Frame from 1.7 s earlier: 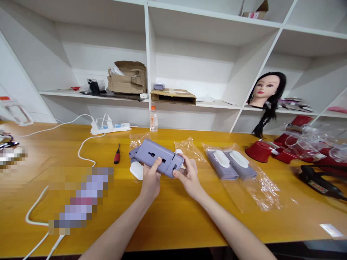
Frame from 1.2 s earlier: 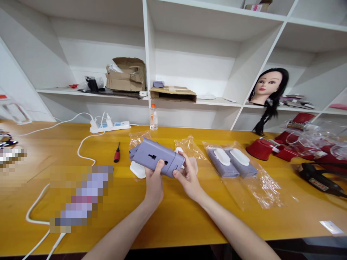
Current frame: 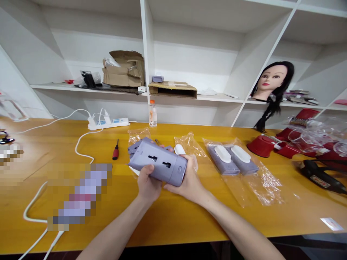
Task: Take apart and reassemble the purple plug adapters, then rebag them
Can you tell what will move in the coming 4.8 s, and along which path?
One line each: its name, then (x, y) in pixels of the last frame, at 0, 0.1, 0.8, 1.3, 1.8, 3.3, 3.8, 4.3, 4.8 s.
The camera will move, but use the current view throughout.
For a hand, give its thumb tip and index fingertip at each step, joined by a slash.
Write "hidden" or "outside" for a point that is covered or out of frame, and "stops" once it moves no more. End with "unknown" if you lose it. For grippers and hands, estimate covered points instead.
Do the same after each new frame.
purple adapter body: (155, 160) (155, 160) (158, 162) (158, 169) (161, 155) (152, 159) (154, 161) (153, 157) (135, 151)
purple end cap: (178, 172) (179, 172) (176, 179) (174, 187) (175, 176) (170, 179) (171, 179) (168, 174) (150, 153)
left hand: (153, 163)/(157, 149) (153, 163)/(157, 149) (155, 164)/(158, 144) (156, 171)/(159, 146) (159, 158)/(154, 141) (149, 159)/(159, 147) (152, 162)/(161, 152) (153, 153)/(160, 147) (120, 145)/(125, 141)
right hand: (165, 186)/(180, 156) (165, 187)/(180, 157) (174, 185)/(169, 171) (172, 194)/(166, 177) (169, 180)/(170, 167) (160, 192)/(172, 160) (163, 193)/(173, 161) (162, 188)/(167, 160) (179, 163)/(180, 157)

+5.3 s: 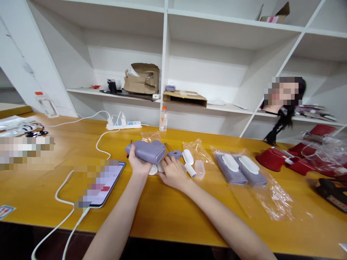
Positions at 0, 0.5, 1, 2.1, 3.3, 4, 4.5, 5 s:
purple adapter body: (147, 151) (148, 150) (150, 150) (165, 158) (175, 165) (175, 165) (135, 145) (152, 149)
purple end cap: (160, 155) (162, 158) (164, 161) (174, 173) (176, 185) (177, 184) (153, 158) (164, 163)
white oval attachment: (153, 170) (164, 160) (175, 150) (196, 152) (186, 161) (187, 160) (164, 171) (158, 177)
left hand: (135, 145)/(141, 141) (137, 143)/(146, 138) (142, 143)/(152, 138) (160, 149)/(164, 148) (171, 154)/(181, 156) (171, 154)/(181, 155) (121, 147)/(135, 133) (137, 146)/(151, 138)
right hand: (159, 172)/(161, 165) (145, 169)/(147, 149) (177, 151)/(176, 149) (200, 152)/(193, 148) (182, 160)/(185, 153) (183, 159)/(184, 153) (162, 169)/(164, 166) (180, 156)/(182, 156)

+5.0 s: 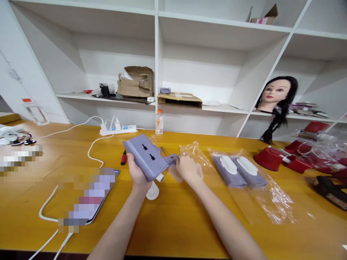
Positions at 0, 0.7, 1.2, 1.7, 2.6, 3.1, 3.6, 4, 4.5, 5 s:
purple adapter body: (145, 155) (160, 161) (168, 169) (168, 171) (174, 176) (176, 177) (174, 178) (172, 174) (175, 176) (176, 177)
purple end cap: (158, 170) (167, 179) (171, 191) (170, 194) (178, 200) (179, 202) (176, 203) (174, 200) (177, 200) (179, 200)
white oval attachment: (187, 155) (187, 150) (179, 164) (180, 168) (184, 169) (185, 172) (180, 171) (178, 172) (182, 174) (183, 174)
left hand: (128, 154)/(144, 144) (149, 155)/(162, 152) (162, 160)/(172, 159) (163, 162)/(169, 160) (170, 167)/(176, 165) (173, 168)/(178, 164) (170, 167)/(175, 167) (168, 164)/(173, 164) (170, 166)/(174, 160) (172, 167)/(174, 159)
right hand: (175, 160)/(179, 160) (185, 152)/(191, 149) (174, 165)/(177, 156) (175, 166)/(177, 160) (181, 162)/(182, 160) (184, 160)/(184, 159) (180, 162)/(181, 167) (179, 164)/(180, 169) (183, 162)/(183, 167) (184, 161)/(184, 165)

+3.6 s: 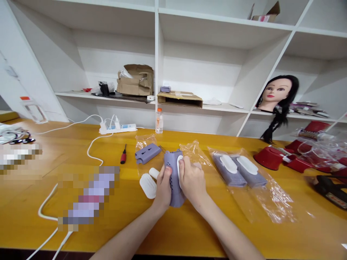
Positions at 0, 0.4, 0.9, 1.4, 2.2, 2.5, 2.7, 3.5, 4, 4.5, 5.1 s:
purple adapter body: (174, 176) (172, 173) (175, 175) (176, 175) (170, 170) (172, 171) (174, 172) (162, 163) (164, 165) (172, 169) (178, 189)
purple end cap: (177, 201) (174, 199) (177, 199) (179, 199) (174, 193) (176, 193) (179, 197) (167, 178) (168, 179) (171, 188) (164, 208)
white oval attachment: (181, 170) (179, 170) (182, 172) (183, 173) (177, 165) (179, 166) (181, 165) (162, 154) (163, 155) (171, 163) (176, 188)
small white roller: (188, 173) (188, 173) (188, 173) (188, 173) (188, 173) (188, 173) (188, 173) (188, 173) (188, 173) (188, 167) (197, 167)
left hand: (170, 166)/(175, 165) (168, 162)/(174, 163) (171, 164)/(175, 159) (172, 165)/(174, 158) (165, 160)/(174, 158) (166, 161)/(173, 159) (168, 164)/(173, 159) (151, 153)/(164, 150) (157, 153)/(168, 151) (167, 158)/(174, 160) (179, 175)/(182, 176)
right hand: (181, 161)/(181, 165) (179, 163)/(180, 168) (183, 161)/(184, 165) (185, 160)/(185, 164) (176, 165)/(180, 157) (178, 164)/(180, 157) (181, 162)/(181, 155) (193, 166)/(195, 166) (191, 167)/(192, 162) (191, 168)/(189, 159) (198, 167)/(191, 157)

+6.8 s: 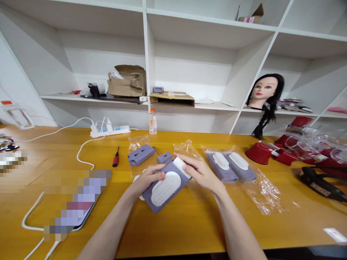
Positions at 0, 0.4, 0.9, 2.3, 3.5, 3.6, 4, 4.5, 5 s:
purple adapter body: (165, 186) (166, 182) (166, 185) (169, 174) (176, 183) (176, 181) (176, 179) (182, 181) (194, 173)
purple end cap: (151, 202) (155, 202) (152, 204) (167, 195) (170, 202) (171, 200) (172, 198) (176, 202) (189, 191)
white oval attachment: (166, 188) (166, 180) (169, 183) (169, 162) (180, 176) (179, 173) (178, 172) (184, 174) (197, 166)
small white roller: (182, 167) (180, 160) (182, 163) hidden (188, 159) (186, 156) (184, 155) hidden hidden
translucent plastic cap: hidden (192, 171) (185, 156) hidden hidden hidden hidden hidden hidden
clear plastic bag: (187, 148) (187, 148) (187, 148) (196, 155) (197, 141) (197, 137) (198, 136) (194, 140) (199, 147)
left hand: (167, 175)/(173, 173) (166, 168)/(169, 170) (169, 170)/(171, 172) (164, 168)/(170, 162) (176, 173)/(178, 170) (175, 171)/(178, 167) (174, 170)/(174, 165) (178, 170)/(179, 167) (185, 191)/(171, 154)
right hand: (183, 166)/(174, 156) (190, 158)/(192, 160) (192, 158)/(185, 146) (202, 169)/(199, 172) (193, 169)/(187, 167) (192, 169)/(186, 166) (186, 174)/(180, 171) (192, 156)/(188, 157) (202, 154)/(197, 154)

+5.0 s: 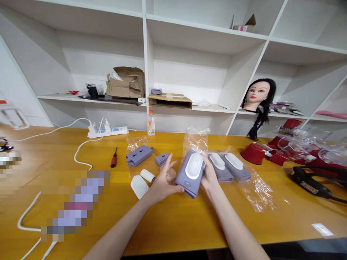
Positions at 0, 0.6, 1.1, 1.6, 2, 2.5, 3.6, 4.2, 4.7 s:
purple end cap: (187, 188) (186, 180) (197, 184) (195, 180) stops
white oval attachment: (194, 165) (189, 160) (191, 161) stops
clear plastic bag: (196, 147) (190, 185) (193, 185) (190, 182) stops
purple adapter body: (139, 155) (139, 155) (139, 155) (139, 155) (141, 151) (140, 150) (153, 163) (143, 176) (147, 180)
purple end cap: (162, 159) (162, 159) (162, 159) (162, 159) (162, 159) (159, 158) (187, 148) (196, 146) (187, 151)
thin metal spring: (155, 152) (155, 152) (155, 152) (155, 152) (155, 152) (154, 152) (170, 137) (174, 161) (174, 161)
left hand: (182, 189)/(169, 154) (183, 180)/(181, 165) (191, 193)/(189, 171) (166, 164)/(168, 160) (146, 156)/(137, 147) (142, 156)/(130, 147) (150, 150)/(159, 151) (146, 156)/(150, 159) (153, 164)/(158, 167)
right hand: (199, 154)/(194, 154) (187, 180)/(184, 180) (197, 180)/(198, 180) (204, 172)/(208, 169) (168, 164)/(170, 159) (155, 162)/(165, 153) (191, 147)/(190, 141) (205, 148)/(196, 137) (191, 157)/(183, 141)

